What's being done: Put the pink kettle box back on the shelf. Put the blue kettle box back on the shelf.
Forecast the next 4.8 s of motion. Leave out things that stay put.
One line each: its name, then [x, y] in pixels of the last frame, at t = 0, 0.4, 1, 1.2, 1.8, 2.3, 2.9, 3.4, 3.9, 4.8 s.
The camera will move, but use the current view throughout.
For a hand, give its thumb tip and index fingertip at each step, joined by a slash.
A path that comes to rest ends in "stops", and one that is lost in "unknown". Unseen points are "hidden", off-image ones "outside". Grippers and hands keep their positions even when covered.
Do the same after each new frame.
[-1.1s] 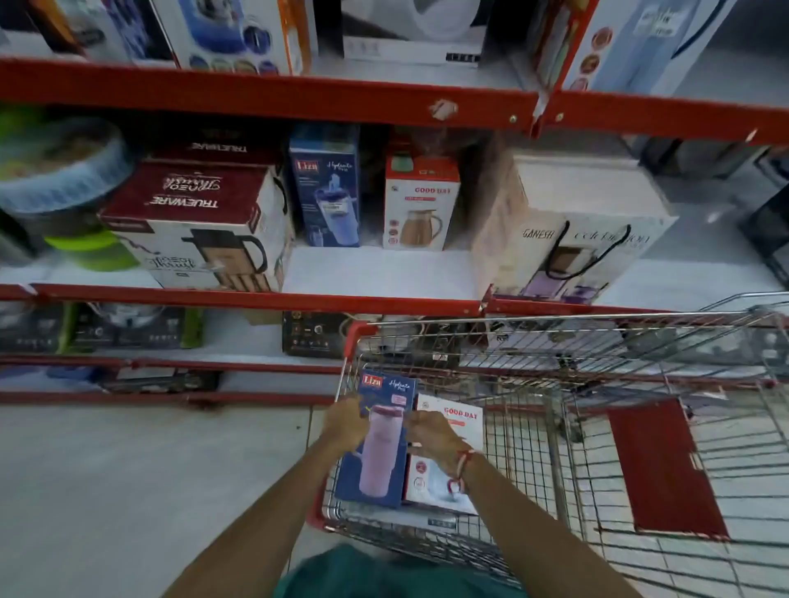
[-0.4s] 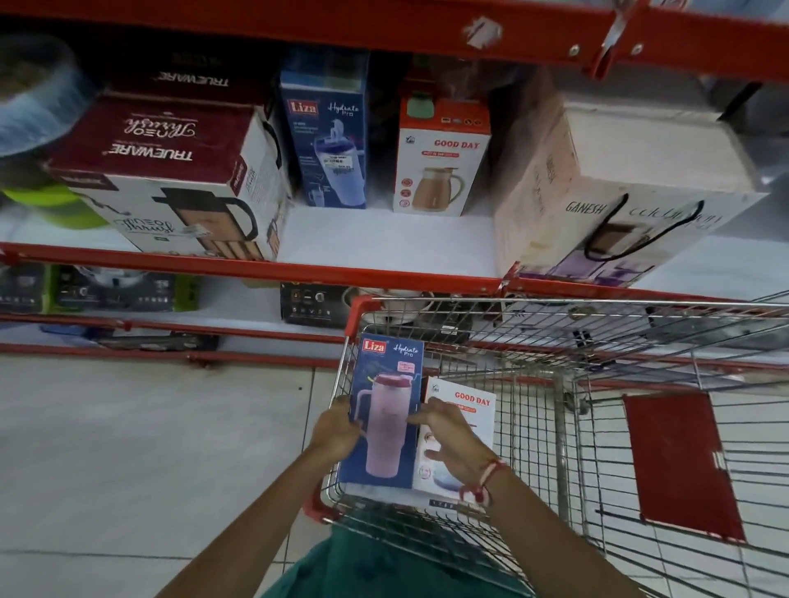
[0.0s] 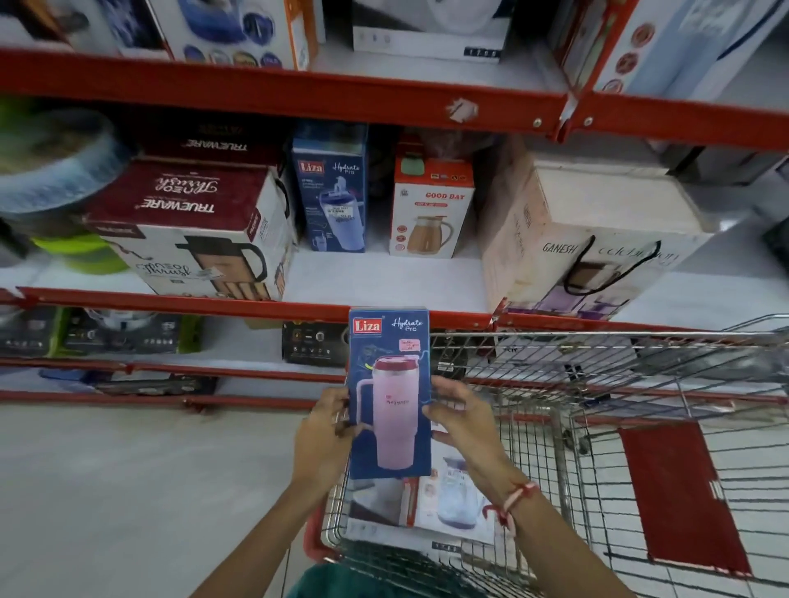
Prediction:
blue Liza box with pink tumbler picture: [390, 393] [378, 315] [333, 223] [325, 224] stops
orange and white Good Day blue kettle box: [454, 487] [454, 487] [454, 487] [454, 487] [454, 487] [439, 465] [422, 377] [431, 243] [434, 244] [436, 240]
white Rishabh casserole box: [388, 508] [388, 508] [388, 508] [388, 508] [388, 508] [388, 508] [388, 508] [388, 508] [388, 508] [413, 461]
left hand: [361, 422]/[352, 395] [340, 362]/[339, 330] [295, 262]/[291, 248] [298, 268]/[286, 249] [356, 369]/[360, 367] [409, 478]/[409, 466] [371, 418]/[363, 385] [397, 285]/[383, 263] [397, 282]/[385, 262] [380, 493]/[370, 474]
right hand: [424, 407]/[425, 382] [397, 349]/[418, 329] [348, 265]/[370, 252] [352, 264]/[366, 250] [427, 378]/[432, 371] [461, 491]/[460, 493] [462, 425]/[468, 401] [468, 293]/[475, 274] [458, 287]/[471, 275] [443, 477]/[447, 484]

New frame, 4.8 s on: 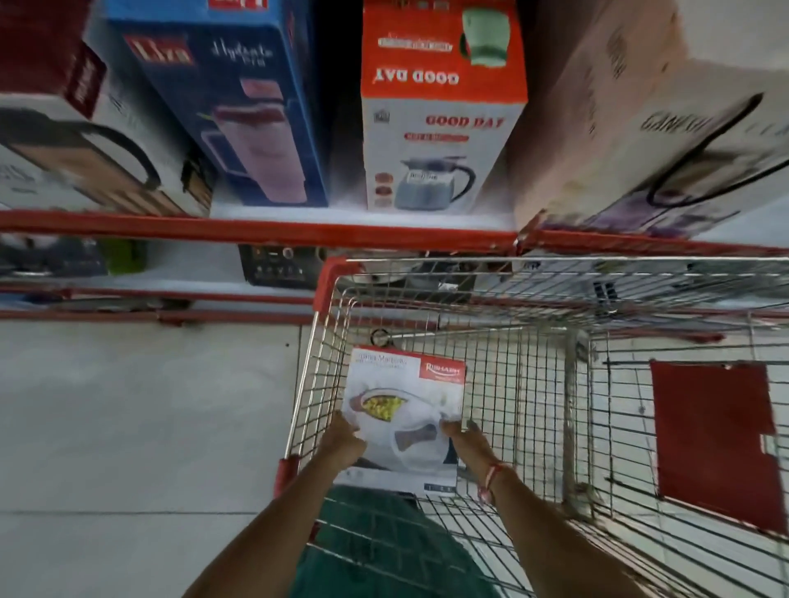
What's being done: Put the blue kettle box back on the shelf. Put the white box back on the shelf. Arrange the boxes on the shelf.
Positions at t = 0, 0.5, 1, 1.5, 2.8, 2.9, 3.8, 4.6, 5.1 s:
blue Liza box with pink tumbler picture: [234, 96] [234, 96] [234, 96] [234, 96] [234, 96] [234, 96] [207, 101] [204, 95] [204, 95]
orange and white Good Day blue kettle box: [438, 108] [438, 108] [438, 108] [438, 108] [438, 108] [438, 108] [438, 108] [435, 120] [437, 136]
white Rishabh casserole box: [402, 420] [411, 414] [385, 505] hidden hidden hidden hidden hidden hidden
left hand: [364, 444]/[353, 418] [333, 436]/[330, 401] [260, 455]/[255, 417] [154, 311]/[104, 206] unknown
right hand: [438, 422]/[443, 425] [489, 419]/[492, 396] [533, 403]/[543, 372] [680, 261]/[763, 122] unknown

